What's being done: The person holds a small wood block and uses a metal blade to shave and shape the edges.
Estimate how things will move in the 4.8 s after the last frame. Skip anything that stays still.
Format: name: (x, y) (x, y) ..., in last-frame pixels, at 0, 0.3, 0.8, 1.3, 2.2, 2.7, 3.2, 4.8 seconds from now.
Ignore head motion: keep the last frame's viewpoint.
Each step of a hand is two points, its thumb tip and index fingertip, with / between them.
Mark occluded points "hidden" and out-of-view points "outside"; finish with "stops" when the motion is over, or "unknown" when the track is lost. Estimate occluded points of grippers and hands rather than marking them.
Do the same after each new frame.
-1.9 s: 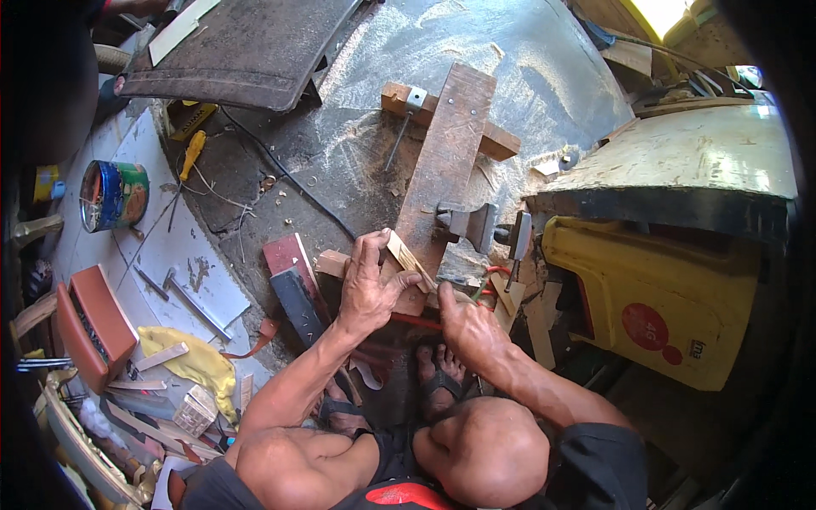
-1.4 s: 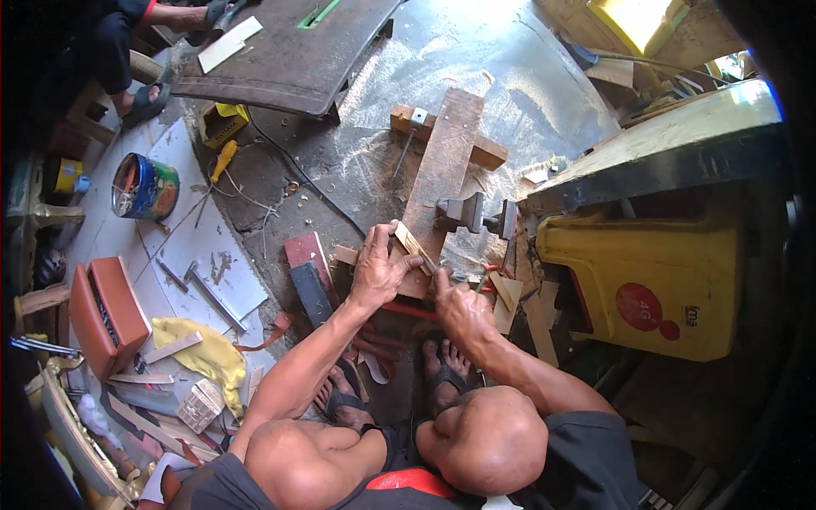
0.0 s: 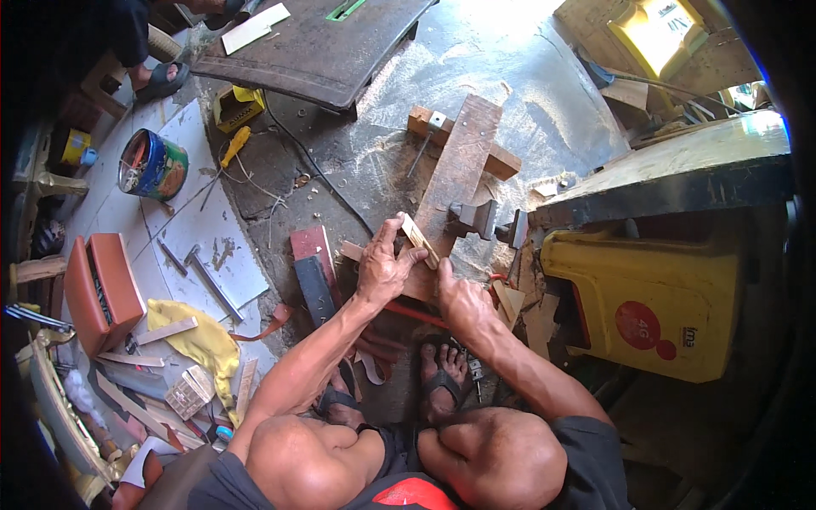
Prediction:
small light wood block: (418, 240) (425, 239) (393, 265) (333, 302) (345, 306) (350, 308) (351, 310) (360, 306)
metal knife blade: (435, 256) (442, 256) (449, 265) (374, 328) (362, 338) (366, 338) (368, 338) (379, 326)
left hand: (426, 253)/(403, 220) (431, 250)/(411, 218) (389, 260)/(388, 230) (349, 342)/(336, 278) (359, 339)/(346, 301) (365, 339)/(345, 314) (367, 339)/(344, 318) (371, 328)/(354, 321)
right hand: (453, 294)/(449, 273) (457, 291)/(453, 262) (428, 299)/(433, 272) (389, 352)/(390, 315) (387, 359)/(376, 323) (390, 359)/(380, 323) (393, 359)/(385, 324) (396, 349)/(396, 315)

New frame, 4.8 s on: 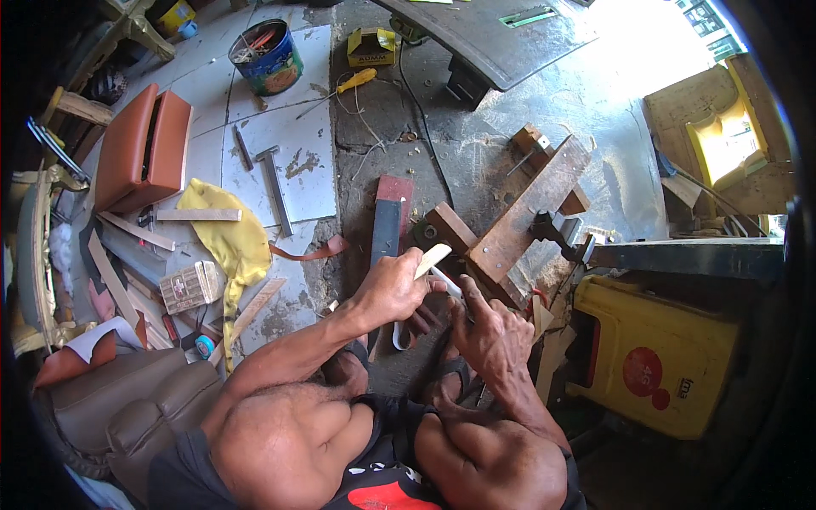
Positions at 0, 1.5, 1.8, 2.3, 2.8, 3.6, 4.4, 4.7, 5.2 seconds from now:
small light wood block: (431, 260) (432, 265) (446, 270) (451, 273) (451, 282) (442, 244) (444, 245) (445, 245) (454, 238)
metal knife blade: (447, 282) (465, 263) (489, 244) (492, 249) (499, 244) (481, 255) (462, 271) (460, 269) (493, 262)
left hand: (434, 283)/(418, 272) (449, 282)/(424, 274) (454, 281)/(450, 273) (444, 274)/(454, 273) (448, 270)/(450, 251) (440, 252)/(449, 239) (441, 254)/(444, 241) (441, 254)/(445, 241) (458, 246)/(463, 240)
right hand: (456, 308)/(467, 277) (470, 288)/(483, 269) (471, 263)/(465, 257) (471, 267)/(466, 264) (478, 266)/(469, 259) (479, 283)/(483, 254) (467, 294)/(473, 254) (465, 295)/(471, 255) (484, 287)/(494, 256)

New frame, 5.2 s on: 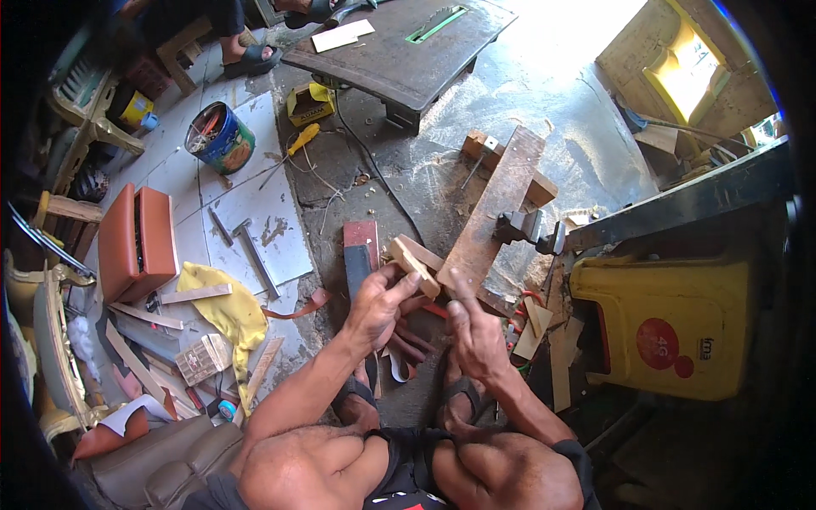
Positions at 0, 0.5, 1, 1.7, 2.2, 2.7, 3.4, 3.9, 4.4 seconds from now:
small light wood block: (414, 268) (466, 256) stops
metal knife blade: (456, 280) (483, 273) (476, 284) (467, 269) stops
left hand: (419, 275)/(425, 267) (464, 262)/(451, 236) (464, 266)/(462, 247) stops
right hand: (452, 307)/(458, 274) (481, 302)/(488, 288) (476, 298)/(482, 293) (471, 297)/(477, 293) stops

